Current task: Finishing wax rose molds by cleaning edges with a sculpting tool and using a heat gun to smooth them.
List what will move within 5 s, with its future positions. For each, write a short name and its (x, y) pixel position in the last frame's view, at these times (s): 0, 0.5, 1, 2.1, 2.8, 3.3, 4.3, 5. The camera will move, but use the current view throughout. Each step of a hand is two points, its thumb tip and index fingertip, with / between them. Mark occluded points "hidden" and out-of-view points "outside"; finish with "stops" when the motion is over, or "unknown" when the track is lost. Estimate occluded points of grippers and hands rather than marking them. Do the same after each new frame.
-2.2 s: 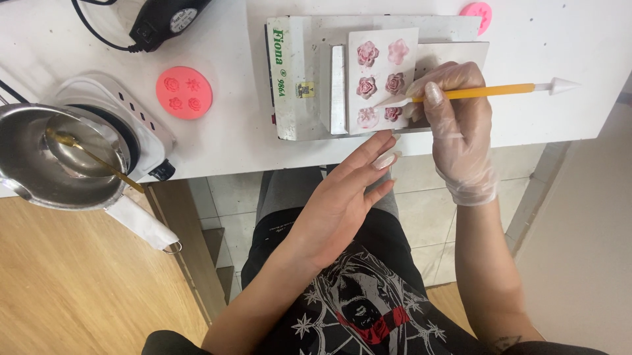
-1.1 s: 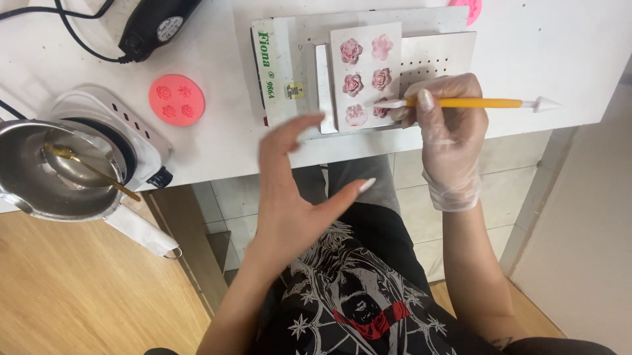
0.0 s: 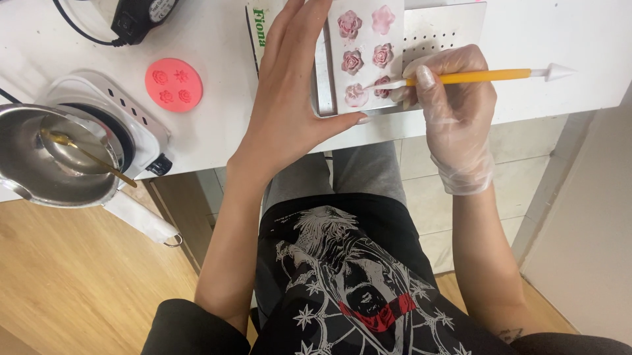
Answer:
yellow sculpting tool with white tips: (470, 77) (470, 75) (472, 74) (477, 100) (495, 101) (494, 89) (498, 84) (505, 95)
left hand: (361, 119)/(322, 6) (359, 118)/(320, 7) (359, 118)/(320, 8) (366, 116)/(320, 9) (381, 106)/(299, 44) (398, 103)/(309, 67) (381, 118)/(308, 75) (382, 113)/(312, 63)
right hand: (420, 73)/(425, 78) (421, 74)/(428, 78) (422, 76)/(430, 79) (434, 87)/(440, 95) (460, 85)/(457, 95) (451, 78)/(453, 84) (451, 76)/(456, 82) (463, 82)/(467, 93)

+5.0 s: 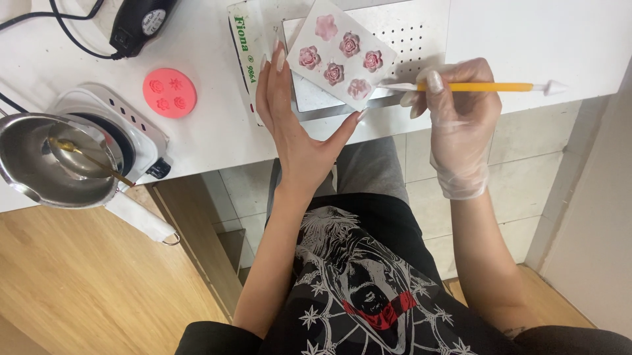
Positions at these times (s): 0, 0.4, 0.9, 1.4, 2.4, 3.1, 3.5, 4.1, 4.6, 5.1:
white rectangular silicone mold with six pink flowers: (342, 57) (341, 49) (340, 47) (341, 48) (344, 44) (344, 46) (349, 56) (352, 81) (327, 89) (329, 90)
yellow sculpting tool with white tips: (473, 87) (454, 122) (445, 112) (440, 117) (435, 124) (435, 125) (459, 111) (510, 24) (440, 31) (406, 25)
left hand: (358, 111)/(282, 66) (367, 101)/(291, 74) (368, 98)/(291, 75) (368, 98)/(291, 76) (371, 96)/(293, 76) (370, 99)/(294, 78) (371, 103)/(297, 80) (351, 144)/(270, 126) (347, 139)/(263, 123) (352, 130)/(263, 110)
right hand: (431, 77)/(438, 88) (420, 90)/(432, 100) (411, 83)/(423, 90) (407, 83)/(419, 93) (405, 90)/(419, 98) (409, 92)/(421, 99) (429, 79)/(438, 89) outside/(458, 28) (402, 19)/(400, 47) (356, 36)/(367, 38)

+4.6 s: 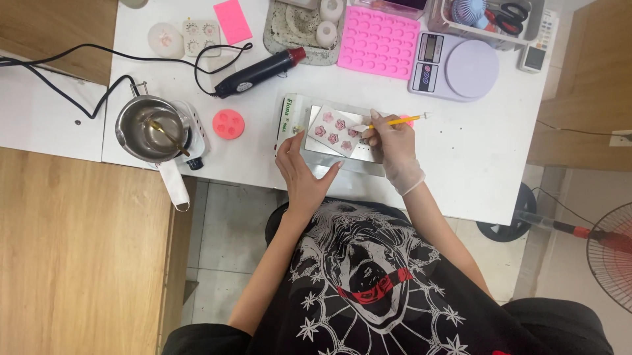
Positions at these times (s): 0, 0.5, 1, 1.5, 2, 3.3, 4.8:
yellow sculpting tool with white tips: (392, 122) (377, 112) (363, 119) (367, 111) (374, 112) (403, 152) (403, 147)
left hand: (339, 164)/(300, 133) (343, 161)/(301, 127) (343, 160)/(298, 125) (343, 160)/(300, 125) (342, 161)/(300, 126) (346, 157)/(315, 112) (353, 150)/(320, 110)
right hand: (375, 113)/(374, 127) (355, 110)/(359, 116) (340, 128)/(344, 128) (342, 117)/(345, 122) (349, 116)/(350, 119) (380, 147)/(385, 146) (382, 137)/(385, 141)

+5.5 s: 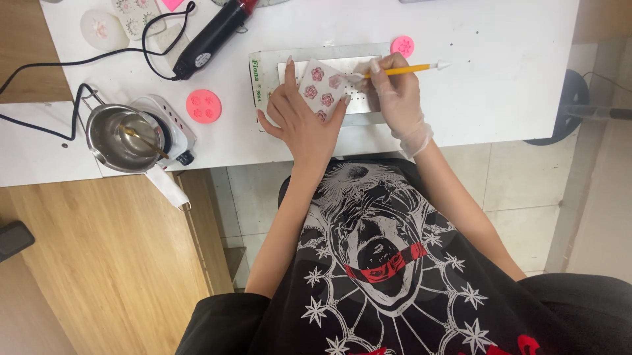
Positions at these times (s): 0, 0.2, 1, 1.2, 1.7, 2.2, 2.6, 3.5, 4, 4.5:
yellow sculpting tool with white tips: (397, 71) (402, 73) (388, 96) (388, 96) (387, 95) (387, 93) (392, 89) (384, 90) stops
left hand: (348, 101)/(287, 68) (348, 100)/(287, 68) (344, 102)/(287, 67) (345, 102)/(286, 68) (343, 102)/(286, 68) (343, 103)/(288, 69) (339, 108)/(290, 68) (326, 118)/(284, 70) stops
right hand: (374, 65)/(376, 73) (375, 67)/(381, 73) (363, 85)/(369, 87) (362, 86)/(368, 87) (361, 85)/(367, 87) (361, 84)/(367, 85) (364, 81)/(369, 81) (357, 90)/(362, 89) stops

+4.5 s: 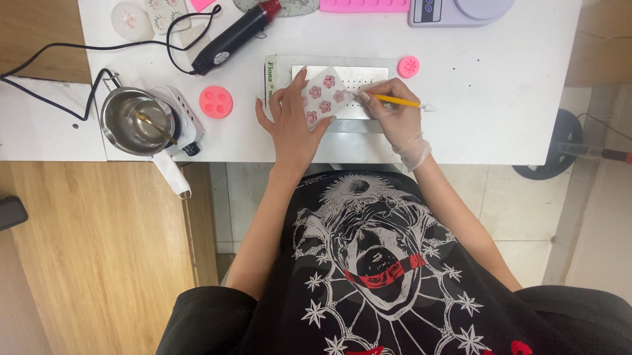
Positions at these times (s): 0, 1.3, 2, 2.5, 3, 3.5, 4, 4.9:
yellow sculpting tool with white tips: (391, 100) (366, 124) (401, 103) (390, 101) (392, 99) (397, 100) (370, 114) (380, 109)
left hand: (335, 122)/(301, 73) (320, 131)/(277, 87) (309, 130)/(277, 77) (307, 132)/(279, 73) (310, 129)/(279, 74) (310, 128)/(278, 73) (320, 124)/(280, 81) (319, 125)/(281, 82)
right hand: (364, 96)/(368, 93) (339, 117)/(344, 123) (373, 94)/(376, 96) (366, 93)/(372, 97) (366, 90)/(372, 95) (368, 92)/(373, 97) (344, 107)/(348, 112) (354, 99)/(356, 109)

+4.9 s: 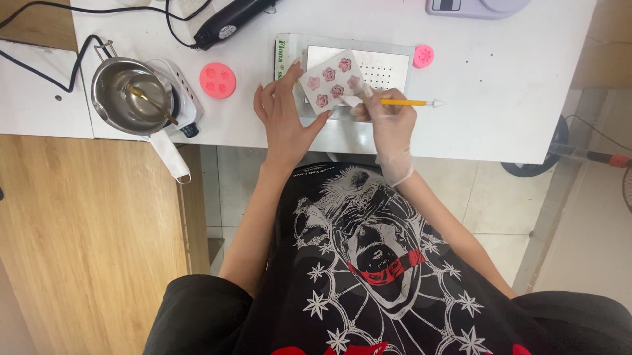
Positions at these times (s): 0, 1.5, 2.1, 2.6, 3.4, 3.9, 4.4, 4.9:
yellow sculpting tool with white tips: (395, 102) (409, 84) (408, 85) (409, 84) (422, 85) (407, 88) (401, 80) (401, 80)
right hand: (369, 90)/(369, 100) (382, 75)/(387, 80) (380, 77)/(386, 80) (381, 75)/(386, 80) (394, 72)/(396, 79) (380, 78)/(383, 85) (373, 77)/(374, 79) (373, 74)/(374, 77)

